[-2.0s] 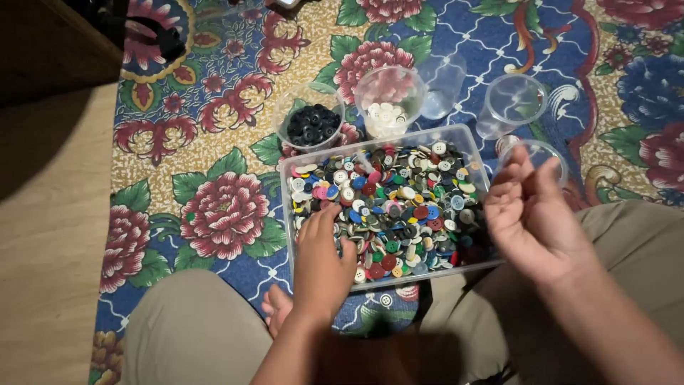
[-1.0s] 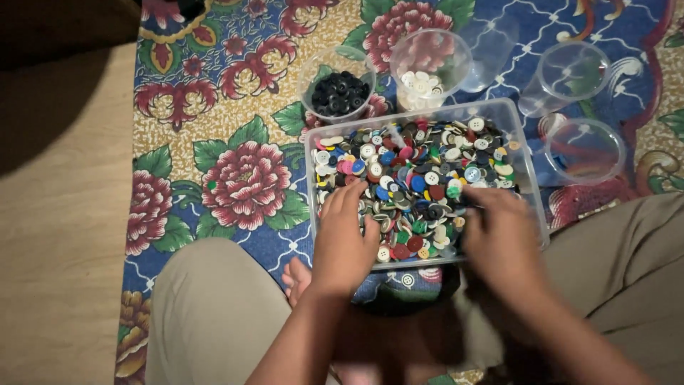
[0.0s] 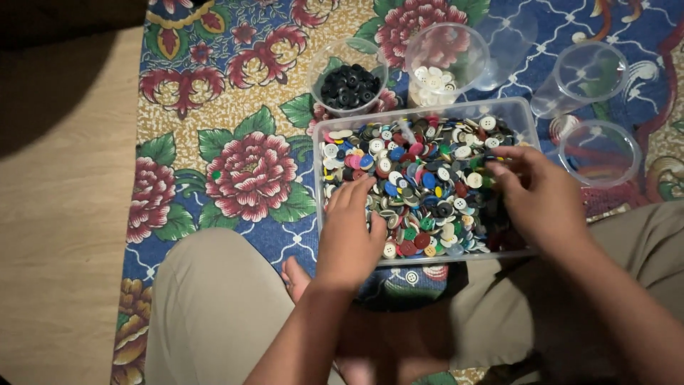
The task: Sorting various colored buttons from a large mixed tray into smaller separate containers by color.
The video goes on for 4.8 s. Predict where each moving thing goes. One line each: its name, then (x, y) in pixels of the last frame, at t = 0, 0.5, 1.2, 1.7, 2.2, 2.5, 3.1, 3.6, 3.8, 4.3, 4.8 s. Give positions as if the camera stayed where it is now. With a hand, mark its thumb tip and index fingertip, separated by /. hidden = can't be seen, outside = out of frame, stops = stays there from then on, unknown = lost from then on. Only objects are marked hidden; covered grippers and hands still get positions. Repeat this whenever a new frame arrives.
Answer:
left hand: (374, 219)/(373, 181) (374, 219)/(374, 182) (379, 220)/(377, 185) (398, 216)/(384, 171) (400, 204)/(407, 192) (394, 210)/(396, 192) (392, 212)/(405, 192) (396, 216)/(402, 194) (380, 208)/(392, 181) (434, 199)/(441, 176) (406, 220)/(406, 204)
right hand: (496, 173)/(495, 158) (446, 185)/(452, 177) (619, 156)/(607, 126) (439, 208)/(456, 175) (451, 243)/(442, 208) (482, 193)/(476, 179) (486, 211)/(473, 193) (436, 232)/(425, 209) (468, 216)/(465, 203) (484, 201)/(489, 170) (489, 171)/(488, 155)

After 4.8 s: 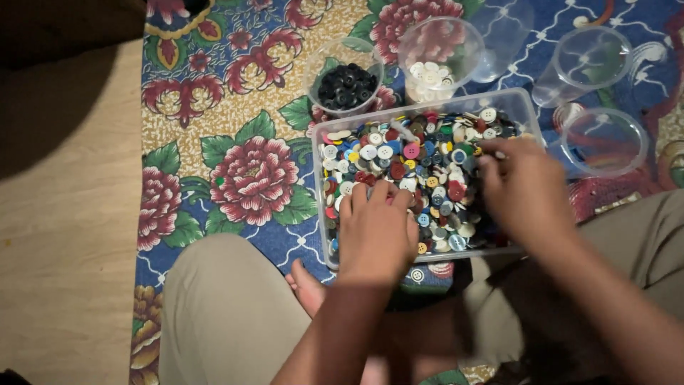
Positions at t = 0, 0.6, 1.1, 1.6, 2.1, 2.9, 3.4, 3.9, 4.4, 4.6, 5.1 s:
small bunch of cream buttons: hidden hidden hidden (485, 131) (517, 173) (522, 176) (525, 178) hidden hidden hidden hidden
left hand: (406, 219)/(405, 202) (398, 226)/(391, 197) (395, 222)/(383, 191) (392, 220)/(380, 191) (407, 214)/(382, 177) (394, 234)/(378, 192) (410, 232)/(402, 197) (389, 235)/(379, 198) (417, 237)/(413, 203) (408, 228)/(406, 201) (422, 231)/(411, 201)
right hand: (490, 165)/(488, 150) (523, 188)/(524, 176) (493, 147)/(504, 138) (488, 139)/(493, 144) (518, 154)/(506, 164) (478, 199)/(481, 181) (522, 163)/(510, 169) (495, 147)/(494, 178) (407, 166)/(404, 151) (413, 173)/(424, 156) (520, 157)/(491, 154)

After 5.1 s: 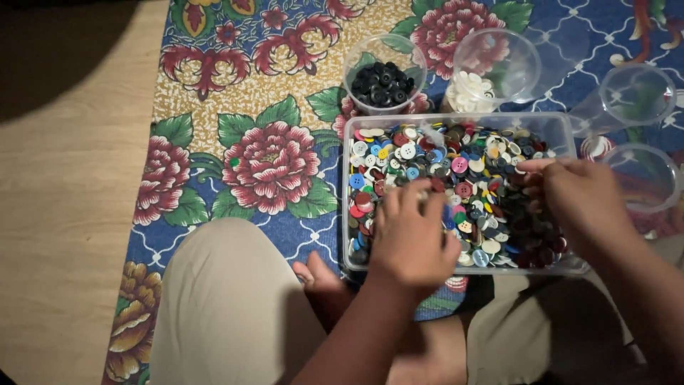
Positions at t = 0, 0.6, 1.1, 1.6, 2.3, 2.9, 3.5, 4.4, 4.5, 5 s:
left hand: (449, 237)/(441, 206) (426, 227)/(434, 206) (426, 223)/(433, 206) (426, 230)/(434, 210) (426, 229)/(435, 210) (428, 227)/(417, 187) (422, 225)/(421, 197) (441, 248)/(436, 223) (444, 252)/(442, 229) (435, 249)/(454, 225)
right hand: (552, 176)/(521, 169) (507, 168)/(512, 168) (524, 161)/(521, 175) (556, 140)/(520, 132) (563, 117)/(528, 120) (542, 178)/(527, 150) (529, 204)/(531, 182) (460, 264)/(457, 233) (459, 266)/(458, 235) (464, 270)/(463, 230)

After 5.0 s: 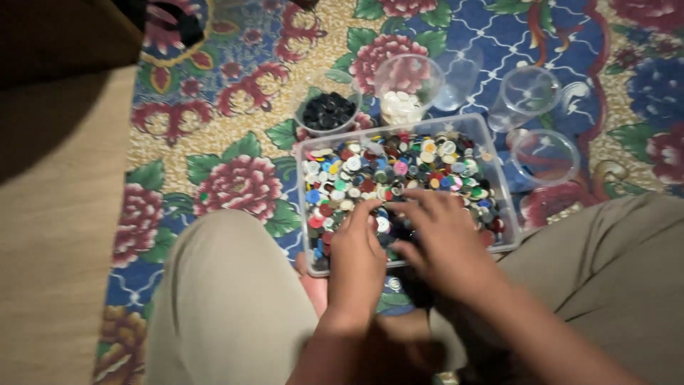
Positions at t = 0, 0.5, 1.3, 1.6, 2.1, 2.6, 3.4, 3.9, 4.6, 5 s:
left hand: (368, 227)/(382, 205) (371, 228)/(366, 204) (384, 195)/(367, 179) (418, 201)/(413, 179) (402, 200)/(371, 168) (368, 177)/(337, 154) (384, 155)/(328, 138) (416, 172)/(385, 161) (362, 176)/(366, 164) (360, 162)/(353, 156)
right hand: (399, 246)/(393, 212) (392, 251)/(387, 227) (412, 241)/(402, 197) (441, 209)/(427, 193) (433, 212)/(420, 194) (422, 207)/(412, 190) (429, 202)/(419, 178) (432, 197)/(425, 175) (436, 199)/(428, 163) (435, 198)/(422, 166)

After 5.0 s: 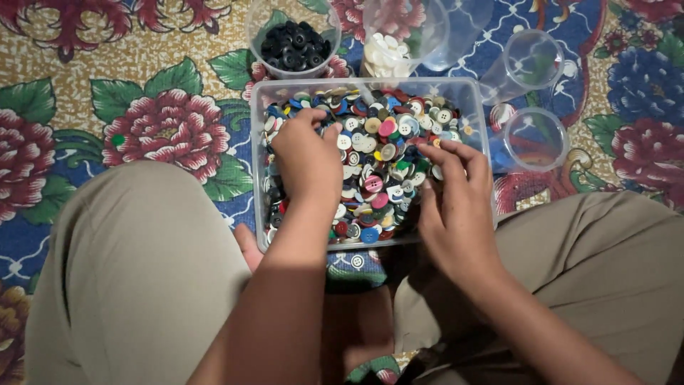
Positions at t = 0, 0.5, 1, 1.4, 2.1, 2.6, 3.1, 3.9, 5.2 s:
black button: hidden (334, 159) (339, 156) hidden hidden (308, 129) hidden hidden hidden
left hand: (334, 129)/(325, 121) (351, 155)/(347, 155) (342, 155)/(340, 152) (332, 153)/(328, 153) (315, 151)/(312, 149) (320, 135)/(303, 129) (331, 152)/(304, 149) (324, 144)/(305, 140) (381, 160)/(360, 134)

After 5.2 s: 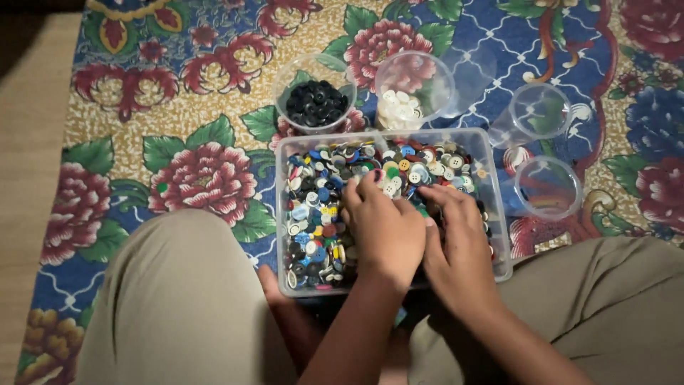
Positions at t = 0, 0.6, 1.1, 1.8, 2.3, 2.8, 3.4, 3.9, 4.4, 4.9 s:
left hand: (393, 201)/(373, 175) (356, 168)/(321, 175) (408, 173)/(353, 160) (348, 159)/(290, 143) (389, 188)/(359, 181) (350, 161)/(317, 146) (381, 205)/(357, 187) (312, 167)/(306, 154) (361, 193)/(353, 181) (314, 168)/(315, 173)
right hand: (431, 222)/(421, 190) (433, 225)/(426, 194) (432, 228)/(425, 198) (427, 232)/(418, 201) (430, 228)/(420, 199) (438, 211)/(429, 186) (406, 210)/(404, 176) (428, 191)/(414, 169) (402, 175)/(388, 168) (381, 180)/(380, 166)

